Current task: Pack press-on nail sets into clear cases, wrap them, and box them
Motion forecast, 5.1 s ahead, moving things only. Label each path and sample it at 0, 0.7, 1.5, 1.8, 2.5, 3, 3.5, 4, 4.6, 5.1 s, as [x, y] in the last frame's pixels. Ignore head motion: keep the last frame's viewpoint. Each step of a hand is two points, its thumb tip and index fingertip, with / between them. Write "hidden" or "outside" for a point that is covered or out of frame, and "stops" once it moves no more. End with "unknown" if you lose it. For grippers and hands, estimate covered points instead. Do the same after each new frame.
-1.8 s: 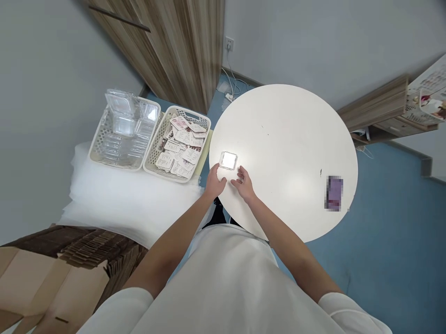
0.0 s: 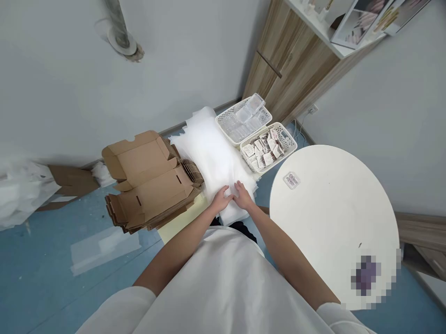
clear case of press-on nails: [291, 181] [291, 181] [291, 181] [291, 181] [291, 181] [291, 181] [291, 181] [291, 181] [297, 187] [318, 238]
white foam wrapping sheet: [217, 165] [217, 163] [247, 175] [275, 191] [287, 217] [285, 219] [284, 219] [282, 223] stops
left hand: [232, 195]/[229, 186] [224, 184]/[226, 187] [245, 200]/[235, 186] [281, 214]/[271, 197] [302, 227]/[299, 216] [297, 243]/[305, 236] [298, 245]/[306, 235] [290, 188]/[285, 176] [291, 182]/[288, 180] [309, 230]/[308, 226]
right hand: [233, 196]/[234, 184] [231, 193]/[239, 180] [278, 195]/[275, 193] [325, 233]/[322, 231] [327, 261]/[327, 262] [325, 259]/[329, 254] [316, 252]/[319, 244] [304, 206]/[305, 201] [301, 201]/[301, 192] [321, 256]/[322, 243]

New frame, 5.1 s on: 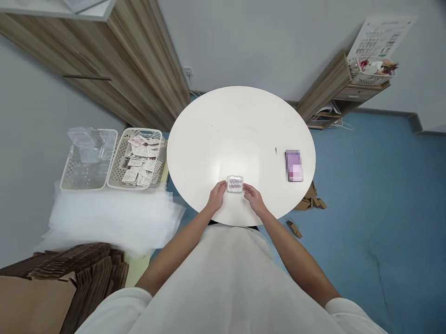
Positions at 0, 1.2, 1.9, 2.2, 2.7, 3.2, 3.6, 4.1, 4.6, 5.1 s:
clear case of press-on nails: [235, 185] [237, 197] [237, 197] [235, 198] [235, 199] [234, 206] [234, 197] hidden hidden hidden
left hand: [224, 186]/[226, 181] [227, 209]/[229, 195] [230, 203]/[232, 204] [230, 202]/[233, 199] [232, 208]/[234, 203] [231, 213]/[232, 207] [235, 202]/[235, 190] [232, 194]/[232, 191] [229, 194]/[230, 190] [228, 210]/[234, 199]
right hand: [246, 195]/[243, 183] [242, 207]/[240, 198] [238, 213]/[239, 206] [243, 204]/[239, 203] [238, 209]/[238, 203] [237, 213]/[236, 209] [239, 198]/[239, 197] [243, 194]/[242, 191] [248, 192]/[249, 186] [239, 212]/[238, 202]

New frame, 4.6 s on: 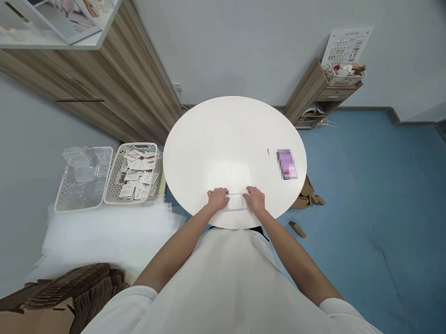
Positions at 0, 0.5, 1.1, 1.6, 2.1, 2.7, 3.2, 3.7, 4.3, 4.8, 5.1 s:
white foam wrapping sheet: [233, 188] [231, 193] [230, 192] [230, 190] [229, 189] [226, 191] [226, 192] [224, 193] [231, 196] stops
left hand: [227, 198]/[228, 194] [228, 214]/[232, 202] [223, 201]/[224, 197] [214, 195]/[214, 190] [228, 208]/[233, 196] [231, 213]/[235, 196] [227, 214]/[222, 198] [216, 200]/[211, 196] [230, 213]/[234, 207] [230, 212]/[233, 198] [226, 217]/[231, 195]
right hand: [246, 194]/[246, 188] [239, 214]/[237, 204] [238, 197]/[239, 198] [248, 191]/[252, 183] [243, 197]/[248, 189] [239, 198]/[236, 196] [238, 203]/[237, 191] [233, 209]/[234, 196] [234, 202]/[233, 197] [230, 210]/[232, 195] [232, 213]/[229, 197]

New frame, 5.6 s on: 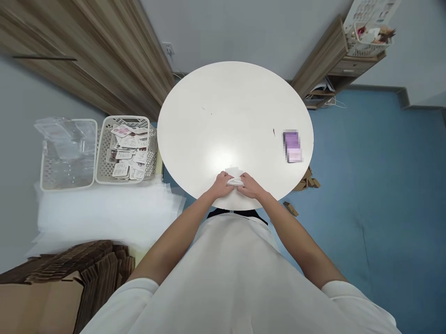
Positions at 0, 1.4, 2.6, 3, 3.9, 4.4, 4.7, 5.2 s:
white foam wrapping sheet: [235, 178] [210, 162] [176, 146] stops
brown cardboard mailer box: [38, 307] [38, 307] [38, 307] [38, 307] outside outside outside outside
left hand: [232, 186]/[234, 183] [203, 169]/[203, 162] [198, 200]/[201, 188] unknown
right hand: [239, 187]/[238, 186] [217, 171]/[219, 161] [196, 168]/[199, 153] [202, 184]/[200, 172] [72, 288]/[53, 282] [60, 280]/[68, 273] [43, 298]/[48, 285] [82, 316]/[83, 304]

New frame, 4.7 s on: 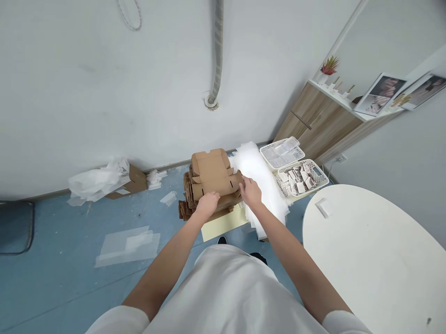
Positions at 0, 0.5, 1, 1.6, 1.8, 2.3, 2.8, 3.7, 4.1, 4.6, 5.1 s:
brown cardboard mailer box: [214, 175] [214, 175] [215, 176] [226, 181] [243, 186] [318, 220] [360, 274] [365, 278] [360, 276] [358, 273] [353, 273]
left hand: [219, 198]/[218, 201] [218, 196]/[218, 197] [219, 200]/[218, 200] [218, 202]/[204, 189] [220, 199]/[208, 189] [288, 220]/[286, 212] [329, 255]/[328, 247] [331, 279]/[339, 280] [327, 267]/[331, 275] [331, 273]/[358, 265] [328, 269]/[352, 267]
right hand: [242, 185]/[242, 182] [227, 206]/[227, 201] [238, 189]/[242, 179] [259, 191]/[256, 183] [278, 198]/[275, 189] [363, 261]/[355, 250] outside/[389, 323] [396, 324]/[400, 323] [391, 296]/[391, 291] [387, 299]/[384, 287] [348, 303]/[370, 286]

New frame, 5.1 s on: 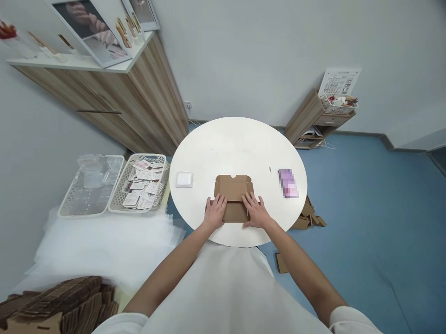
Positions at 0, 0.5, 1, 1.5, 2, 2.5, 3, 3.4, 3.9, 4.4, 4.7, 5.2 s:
brown cardboard mailer box: [234, 199] [227, 203] [227, 202] [228, 202] [225, 205] [228, 203] [229, 204] [231, 204] [232, 203] [237, 199] [237, 192] [242, 181]
left hand: [222, 221]/[229, 200] [206, 223]/[200, 208] [213, 217]/[208, 209] [210, 212]/[208, 212] [208, 213]/[207, 213] [215, 217]/[209, 206] [221, 231]/[217, 201] [225, 230]/[220, 202] [228, 232]/[221, 202] [231, 226]/[218, 205] [229, 219]/[222, 207] [232, 208]/[228, 194]
right hand: [243, 225]/[242, 197] [238, 228]/[238, 201] [236, 228]/[235, 202] [236, 232]/[234, 203] [233, 237]/[233, 205] [234, 233]/[235, 204] [243, 222]/[252, 201] [249, 219]/[252, 211] [248, 217]/[249, 214] [250, 214]/[254, 211] [253, 210]/[253, 206] [257, 200]/[254, 195]

